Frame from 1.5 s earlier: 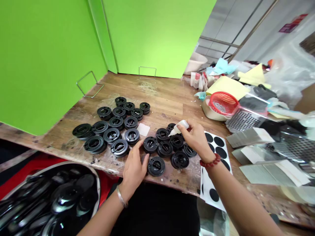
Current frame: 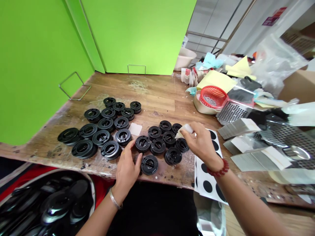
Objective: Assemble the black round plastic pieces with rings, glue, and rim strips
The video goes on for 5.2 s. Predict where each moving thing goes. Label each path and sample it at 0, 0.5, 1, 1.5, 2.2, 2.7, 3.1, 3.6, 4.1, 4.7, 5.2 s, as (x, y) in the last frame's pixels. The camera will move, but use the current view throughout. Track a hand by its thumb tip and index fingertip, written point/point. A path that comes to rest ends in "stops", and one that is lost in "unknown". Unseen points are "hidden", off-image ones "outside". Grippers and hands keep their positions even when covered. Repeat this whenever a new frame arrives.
small white glue bottle: (184, 130) (179, 133) (199, 132) (199, 132) (194, 139) (196, 135) (195, 123) (187, 118) (195, 120) (187, 123) (178, 115)
right hand: (183, 130)/(189, 136) (180, 132)/(186, 139) (201, 129)/(202, 134) (201, 130)/(203, 136) (195, 138)/(199, 144) (198, 131)/(199, 137) (198, 119)/(196, 123) (186, 116)/(191, 121) (194, 120)/(199, 125) (187, 122)/(191, 127) (179, 111)/(180, 116)

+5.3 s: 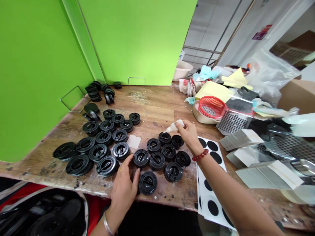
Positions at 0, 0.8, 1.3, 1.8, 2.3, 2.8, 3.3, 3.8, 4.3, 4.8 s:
small white glue bottle: (175, 126) (178, 128) (171, 132) (177, 131) (133, 140) (118, 145) (110, 140) (123, 136) (125, 141) (101, 152)
left hand: (137, 168)/(132, 155) (137, 168)/(132, 155) (137, 168)/(132, 155) (133, 169)/(131, 156) (108, 174)/(91, 168) (110, 170)/(95, 164) (111, 170)/(97, 164) (111, 170)/(96, 164) (111, 170)/(94, 165) (110, 172)/(91, 167)
right hand: (175, 123)/(178, 128) (177, 127)/(183, 131) (170, 130)/(174, 135) (176, 129)/(179, 133) (130, 139)/(137, 141) (114, 144)/(122, 146) (108, 140)/(116, 142) (120, 138)/(126, 140) (120, 142)/(128, 146) (97, 150)/(107, 152)

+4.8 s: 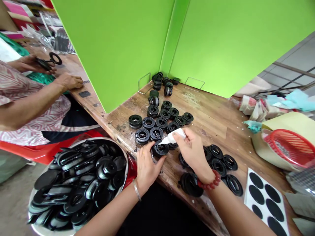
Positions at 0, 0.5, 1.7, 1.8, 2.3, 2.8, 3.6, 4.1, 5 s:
small white glue bottle: (173, 136) (172, 133) (197, 145) (207, 148) (199, 141) (172, 135) (166, 139) (172, 151) (180, 140)
black round plastic piece: (161, 149) (161, 148) (160, 148) (162, 152) (175, 161) stops
black round plastic piece: (142, 136) (142, 136) (142, 136) (142, 136) (142, 136) (151, 150) (156, 154) (156, 153) (161, 157)
left hand: (162, 154)/(154, 143) (162, 154)/(154, 143) (160, 155)/(153, 142) (162, 159)/(155, 144) (158, 157)/(154, 145) (153, 155)/(142, 133) (160, 162)/(148, 139) (160, 162)/(149, 138) (164, 165)/(154, 140)
right hand: (174, 134)/(175, 139) (171, 132)/(173, 136) (202, 141)/(198, 143) (211, 144)/(205, 146) (203, 137)/(198, 139) (173, 132)/(173, 135) (166, 137)/(168, 142) (172, 149)/(176, 156) (180, 137)/(182, 142)

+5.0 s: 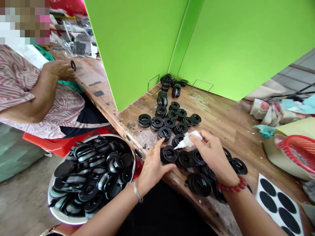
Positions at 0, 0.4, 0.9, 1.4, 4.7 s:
small white glue bottle: (189, 140) (181, 129) (175, 129) (169, 125) (285, 173)
black round plastic piece: (164, 134) (164, 133) (163, 133) (163, 134) (171, 143)
left hand: (171, 164)/(162, 139) (162, 142)/(157, 126) (164, 141)/(157, 124) (164, 141)/(156, 125) outside
right hand: (189, 136)/(191, 141) (182, 125)/(184, 130) (175, 127)/(179, 132) (169, 124)/(172, 127) outside

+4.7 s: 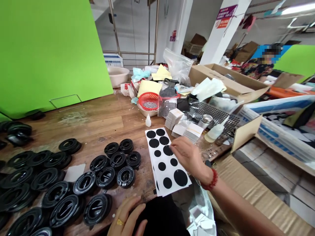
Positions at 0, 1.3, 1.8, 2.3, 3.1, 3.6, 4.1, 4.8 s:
white paper square: hidden hidden (178, 131) (177, 157) stops
left hand: (138, 216)/(144, 206) (162, 187)/(166, 178) (161, 185)/(165, 177) (161, 187)/(165, 177) (126, 170)/(126, 162) (130, 168)/(129, 163) (155, 185)/(155, 174) (153, 190)/(153, 176)
right hand: (173, 145)/(171, 149) (196, 135)/(203, 124) (180, 140)/(176, 140) (177, 131)/(176, 131) (137, 158)/(133, 163) (145, 162)/(133, 165) (164, 143)/(163, 143) (177, 131)/(177, 130)

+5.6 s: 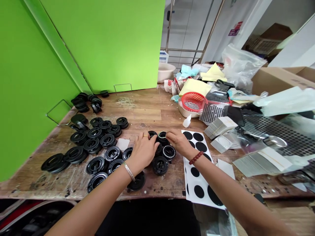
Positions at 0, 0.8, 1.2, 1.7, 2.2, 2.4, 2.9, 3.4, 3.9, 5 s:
clear disc with silver rim: hidden hidden hidden hidden hidden (207, 132) (148, 134) (150, 135) (151, 135) (153, 135)
left hand: (157, 142)/(156, 137) (162, 144)/(159, 139) (168, 144)/(165, 141) (169, 142)/(165, 138) (140, 141)/(140, 138) (138, 144)/(140, 141) (143, 141)/(145, 134) (145, 142)/(145, 139) (146, 143)/(147, 140) (146, 155)/(149, 149)
right hand: (167, 137)/(167, 141) (170, 138)/(166, 135) (178, 145)/(179, 138) (223, 147)/(222, 146) (226, 142)/(222, 144) (210, 132)/(206, 133) (154, 136)/(152, 139) (159, 135)/(155, 138) (159, 136)/(157, 138) (227, 159)/(223, 159)

